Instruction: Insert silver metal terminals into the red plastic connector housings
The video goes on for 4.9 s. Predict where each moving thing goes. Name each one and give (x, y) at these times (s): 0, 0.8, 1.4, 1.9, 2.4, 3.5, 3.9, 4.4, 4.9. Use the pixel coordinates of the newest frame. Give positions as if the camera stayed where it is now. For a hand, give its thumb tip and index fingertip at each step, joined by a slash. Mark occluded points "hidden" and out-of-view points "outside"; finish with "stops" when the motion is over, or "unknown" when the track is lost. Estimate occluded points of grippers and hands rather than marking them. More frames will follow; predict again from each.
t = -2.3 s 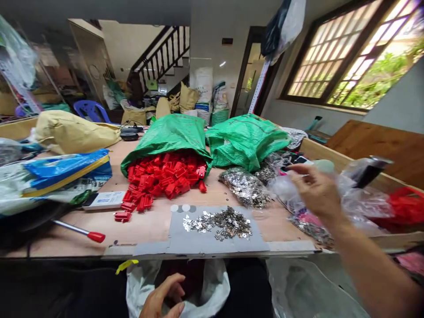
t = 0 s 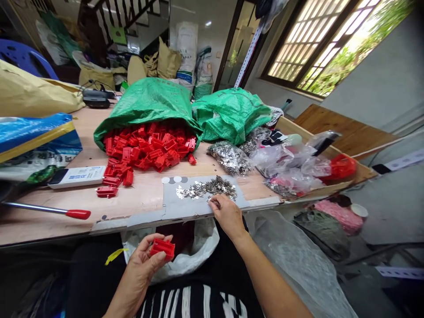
red plastic connector housing: (163, 249) (170, 231) (172, 237) (172, 237) (179, 246) (171, 236) (169, 236) (168, 233) (167, 227)
silver metal terminal: (210, 201) (196, 218) (181, 230) (178, 227) hidden hidden hidden hidden hidden
left hand: (166, 248)/(162, 238) (176, 237)/(171, 222) (177, 241)/(176, 226) (177, 242)/(174, 226) (181, 249)/(184, 234) (175, 240)/(169, 228) (174, 240)/(168, 228) (173, 238)/(167, 225) (172, 232)/(167, 218)
right hand: (212, 202)/(211, 203) (202, 217)/(201, 217) (187, 234)/(179, 234) (188, 232)/(179, 231) (181, 237)/(188, 232) (199, 200)/(196, 197) (197, 199)/(196, 200) stops

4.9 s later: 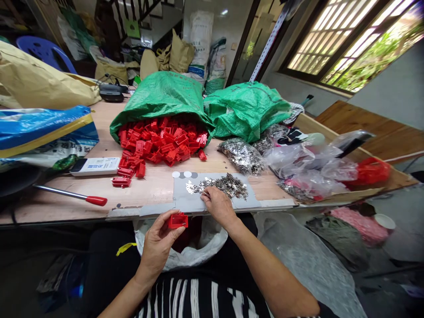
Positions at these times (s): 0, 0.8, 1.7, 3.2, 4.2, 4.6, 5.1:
red plastic connector housing: (178, 221) (180, 220) (180, 214) (179, 204) (184, 217) (185, 221) (182, 222)
silver metal terminal: (201, 193) (189, 214) (193, 212) (186, 207) hidden hidden hidden
left hand: (182, 226)/(177, 212) (185, 225)/(182, 211) (184, 219)/(182, 202) (182, 208)/(186, 196) (179, 211)/(178, 215) (179, 213)/(184, 213) (176, 214)/(181, 214)
right hand: (204, 196)/(204, 196) (189, 217)/(190, 211) (199, 212)/(196, 206) (192, 210)/(187, 211) (191, 226)/(181, 211) (194, 218)/(184, 215) (190, 216)/(183, 218)

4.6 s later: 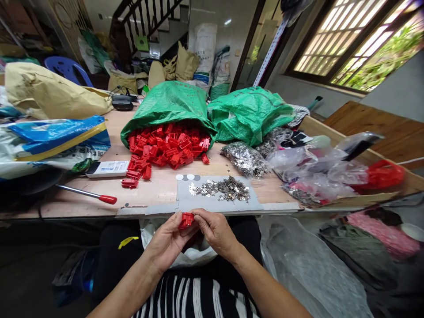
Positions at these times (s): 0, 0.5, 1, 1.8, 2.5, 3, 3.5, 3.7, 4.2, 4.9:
red plastic connector housing: (147, 172) (147, 172) (147, 172) (162, 202) (182, 226) (183, 223) (184, 218) (185, 218) (189, 228) (189, 234)
silver metal terminal: hidden hidden hidden hidden hidden (221, 199) (215, 201) (205, 208) (194, 218) (196, 225)
left hand: (181, 212)/(186, 213) (179, 214)/(183, 213) (181, 225)/(181, 221) (159, 209)/(169, 206) (183, 224)/(181, 211) (182, 224)/(182, 210) (183, 219)/(182, 203) (183, 218)/(184, 205) (187, 221)/(192, 219) (188, 223)/(190, 224)
right hand: (194, 217)/(186, 215) (191, 215)/(185, 217) (170, 199)/(166, 195) (166, 207)/(164, 208) (227, 198)/(224, 197) (222, 203)/(221, 204) (217, 202)/(214, 202) (208, 208)/(207, 209) (198, 220)/(192, 221) (200, 228)/(195, 228)

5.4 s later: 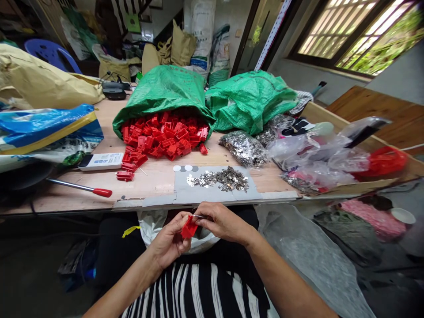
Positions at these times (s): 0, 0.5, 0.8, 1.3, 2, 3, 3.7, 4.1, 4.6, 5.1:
red plastic connector housing: (189, 227) (191, 229) (192, 221) (188, 217) (192, 223) (183, 210) (183, 209) (182, 206) (185, 207) (184, 197)
silver metal terminal: hidden hidden hidden hidden hidden hidden (205, 186) (191, 205) (195, 205) (193, 199)
left hand: (188, 217)/(190, 218) (191, 218)/(191, 219) (189, 210)/(194, 212) (191, 223)/(194, 208) (194, 230)/(197, 217) (182, 215)/(183, 199) (182, 212)/(181, 197) (180, 205)/(181, 191) (185, 208)/(185, 193) (189, 202)/(191, 188)
right hand: (198, 222)/(193, 224) (195, 222)/(199, 218) (198, 215)/(201, 214) (193, 212)/(199, 212) (198, 223)/(201, 215) (208, 188)/(208, 189) (207, 189)/(207, 188) (195, 208)/(192, 210) (196, 211)/(194, 204) (198, 202)/(194, 200)

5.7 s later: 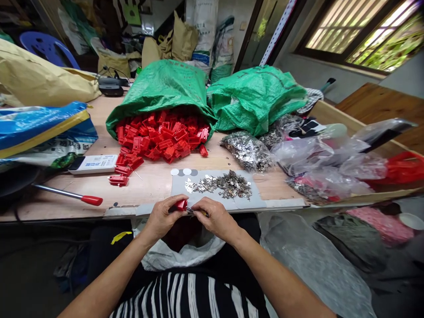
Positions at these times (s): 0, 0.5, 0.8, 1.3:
red plastic connector housing: (181, 205) (182, 205) (180, 208) (180, 226)
left hand: (186, 211)/(188, 198) (186, 211)/(189, 199) (185, 214)/(186, 201) (175, 219)/(175, 222)
right hand: (196, 212)/(190, 211) (193, 211)/(189, 212) (196, 213)/(191, 210) (188, 230)/(179, 218)

